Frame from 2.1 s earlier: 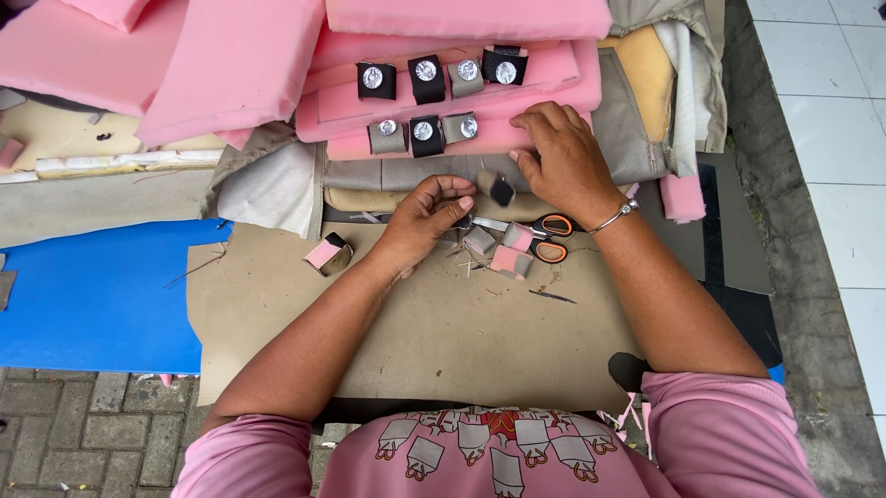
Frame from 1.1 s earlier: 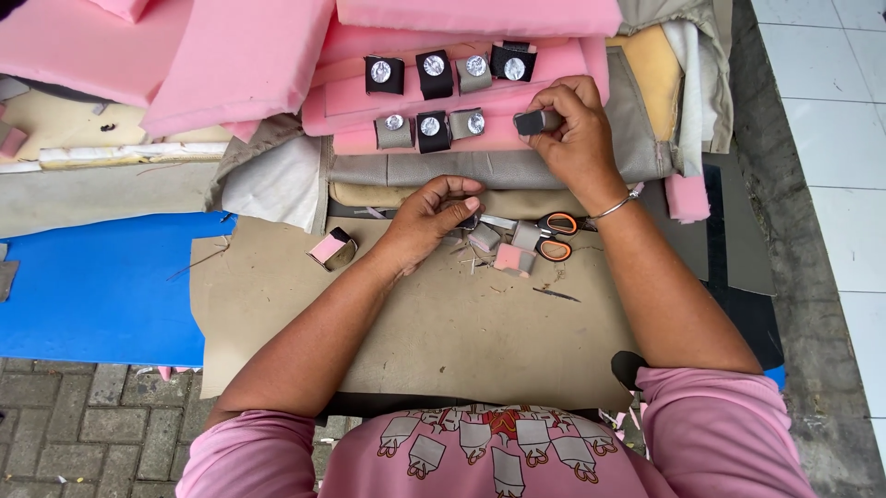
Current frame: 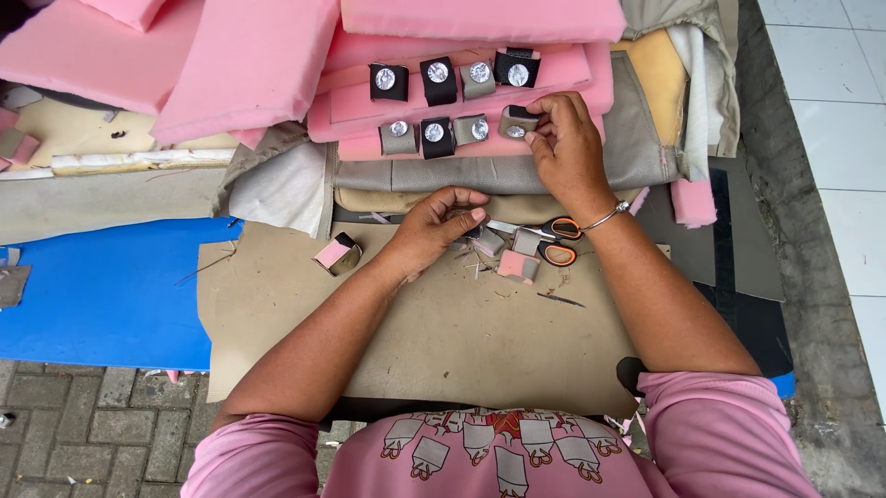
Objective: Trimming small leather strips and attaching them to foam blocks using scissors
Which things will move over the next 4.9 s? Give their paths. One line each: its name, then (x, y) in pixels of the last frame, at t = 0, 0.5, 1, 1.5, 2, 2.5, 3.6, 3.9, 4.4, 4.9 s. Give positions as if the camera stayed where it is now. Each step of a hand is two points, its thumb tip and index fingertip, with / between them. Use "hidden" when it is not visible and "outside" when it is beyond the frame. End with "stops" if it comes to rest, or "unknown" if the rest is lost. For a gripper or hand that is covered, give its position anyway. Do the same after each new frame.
gray leather block with rhinestone: (472, 231) (472, 231) (454, 201) (449, 188) (440, 183) (479, 175) (496, 181) (493, 183) (495, 194) (475, 175)
pink foam block with gray strip: (518, 266) (518, 266) (518, 266) (512, 276) (506, 286) (511, 271) stops
left hand: (482, 216)/(487, 200) (483, 217)/(489, 203) (463, 198)/(472, 182) (451, 187)/(457, 169) (442, 179)/(450, 161) (486, 184)/(494, 155) (493, 202)/(487, 150) (489, 196)/(485, 160) (498, 210)/(494, 172) (474, 184)/(472, 151)
right hand: (536, 138)/(531, 111) (531, 146)/(525, 110) (534, 215)/(531, 210) (488, 268)/(486, 264) (494, 227)/(497, 223) (509, 168)/(504, 168) (504, 196)/(512, 169) (505, 197)/(511, 168) (533, 165)/(525, 167) (554, 202)/(538, 199)

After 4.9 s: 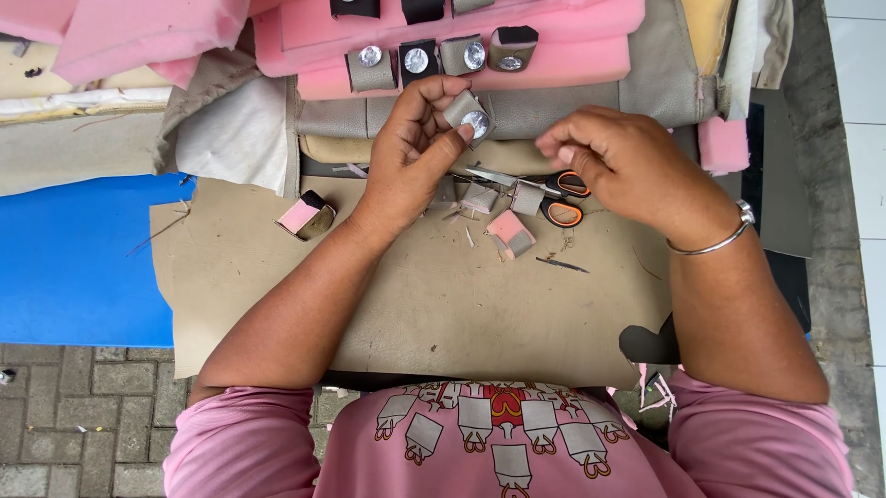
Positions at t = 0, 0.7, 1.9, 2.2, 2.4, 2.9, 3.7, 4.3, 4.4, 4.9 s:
orange and black scissors: (543, 190) (607, 208) (512, 145) (512, 139) (510, 138) (516, 140) (521, 134) (521, 137) (521, 138) (514, 147)
left hand: (467, 130)/(464, 88) (462, 118)/(456, 81) (470, 125)/(457, 84) (467, 122)/(452, 82) (466, 125)/(454, 88) (471, 126)/(460, 88) (455, 123)/(446, 77) (461, 128)/(449, 90) stops
right hand: (565, 153)/(545, 149) (638, 219)/(598, 189) (525, 166)/(514, 130) (522, 172)/(519, 129) (521, 174)/(518, 131) (519, 174)/(522, 132) (525, 170)/(528, 123) (530, 171)/(522, 123) (529, 171)/(521, 125) (524, 178)/(519, 137)

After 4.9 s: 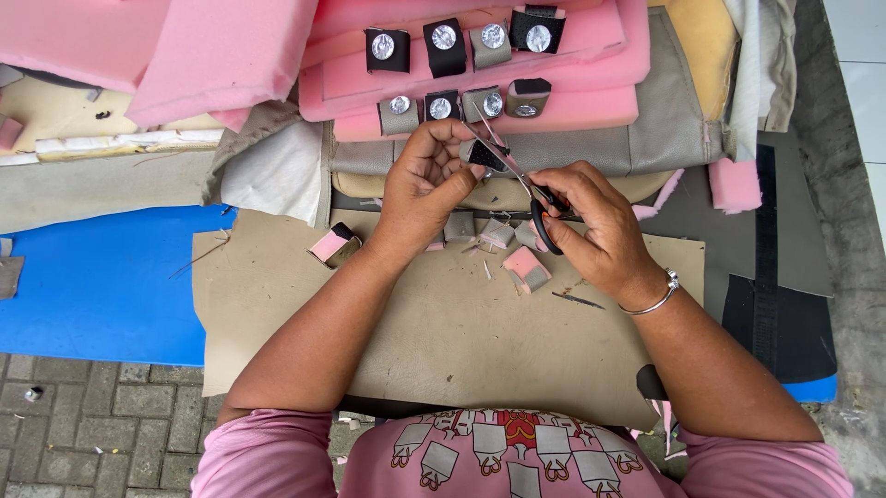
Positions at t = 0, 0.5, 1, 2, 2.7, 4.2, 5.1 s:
orange and black scissors: (529, 187) (521, 187) (523, 192) (526, 185) (536, 183) (551, 163) (536, 179)
left hand: (481, 169)/(471, 133) (485, 168)/(479, 131) (486, 168)/(477, 135) (489, 173)/(482, 140) (492, 178)/(487, 146) (501, 186)/(491, 147) (493, 170)/(477, 130)
right hand: (539, 215)/(534, 178) (529, 220)/(527, 178) (540, 213)/(529, 180) (534, 218)/(529, 176) (545, 213)/(545, 173) (558, 198)/(559, 156) (543, 210)/(538, 168)

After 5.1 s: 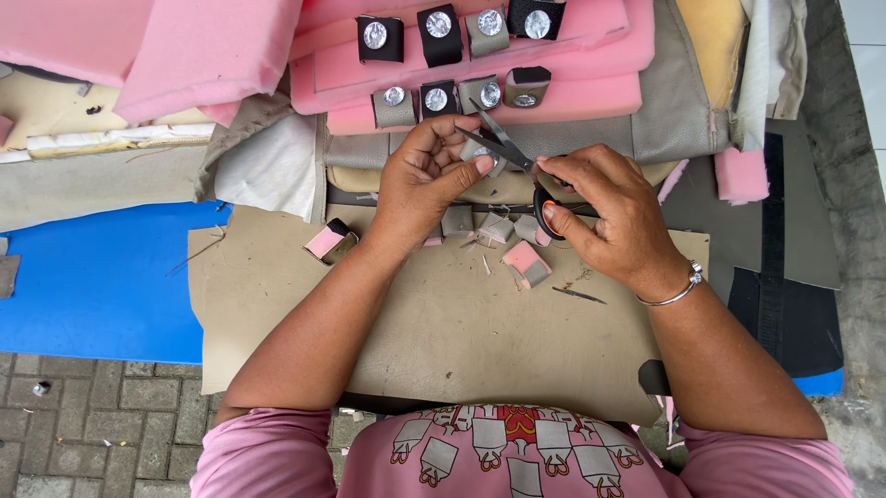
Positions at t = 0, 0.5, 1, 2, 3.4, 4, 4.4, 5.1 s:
orange and black scissors: (536, 172) (535, 176) (558, 152) (533, 171) (531, 175) (531, 179) stops
gray leather block with rhinestone: (483, 155) (488, 165) (486, 147) (499, 154) (498, 159) (502, 166) stops
left hand: (491, 163)/(475, 121) (500, 175)/(474, 119) (484, 154)/(468, 111) (484, 163)/(491, 123) (483, 167)/(496, 128) (486, 170)/(501, 132) stops
right hand: (543, 204)/(538, 161) (542, 208)/(538, 166) (561, 189)/(567, 145) (538, 204)/(539, 164) (548, 204)/(540, 168) stops

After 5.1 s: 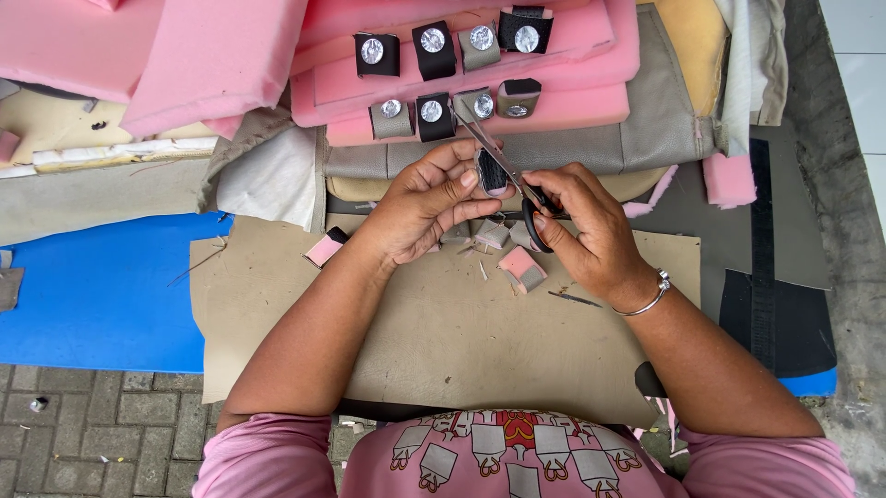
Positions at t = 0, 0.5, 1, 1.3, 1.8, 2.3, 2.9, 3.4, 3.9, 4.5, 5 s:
orange and black scissors: (523, 188) (509, 197) (545, 164) (551, 160) (535, 206) (540, 205) (534, 211) (518, 210) (549, 147) (521, 180) (462, 172)
gray leather block with rhinestone: (493, 173) (477, 177) (469, 171) (467, 154) (549, 96) (566, 92) stops
black leather block with rhinestone: (377, 54) (377, 54) (377, 54) (377, 54) (377, 54) (377, 54) (377, 54) (378, 52) (431, 117) (465, 176) (432, 167)
left hand: (476, 176)/(494, 143) (463, 170)/(479, 150) (461, 167)/(478, 144) (466, 170)/(450, 137) (543, 120)/(548, 91) (565, 98)/(573, 80) (567, 84)/(555, 52) (395, 71)/(362, 32) (431, 141)/(414, 102) (465, 171)/(475, 155) (418, 136)/(447, 141)
right hand: (537, 213)/(527, 175) (531, 230)/(509, 181) (553, 197)/(548, 148) (554, 189)/(562, 142) (541, 222)/(538, 176) (548, 223)/(545, 180) (541, 223)/(541, 189) (533, 230)/(528, 192) (564, 174)/(563, 136) (538, 212)/(537, 168) (553, 194)/(546, 182)

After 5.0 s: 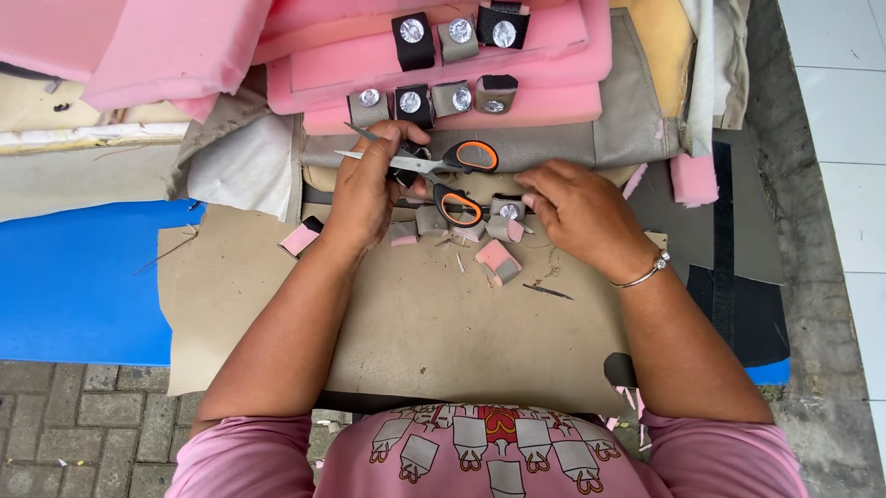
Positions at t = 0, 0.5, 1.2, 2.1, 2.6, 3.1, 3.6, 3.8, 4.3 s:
orange and black scissors: (438, 169) (433, 171) (427, 176) (441, 186) (485, 180) stops
gray leather block with rhinestone: (508, 210) (507, 203) (539, 95) (531, 92) stops
black leather block with rhinestone: (408, 163) (406, 163) (405, 165) (421, 171) (420, 150) (437, 151) (442, 159) (443, 160) (437, 153)
left hand: (394, 132)/(424, 138) (391, 132)/(421, 138) (391, 131)/(419, 147) (409, 145)/(435, 150) (413, 160)/(413, 110) (441, 174)/(437, 145) (445, 177)/(444, 156) (444, 177)/(443, 159) (435, 175)/(433, 125)
right hand: (526, 193)/(520, 181) (523, 213)/(520, 184) (554, 102)/(544, 81) (463, 215)/(453, 159) (484, 214)/(484, 171) (494, 210)/(489, 171) (497, 204)/(490, 171) (496, 207)/(489, 177) (490, 216)/(490, 178)

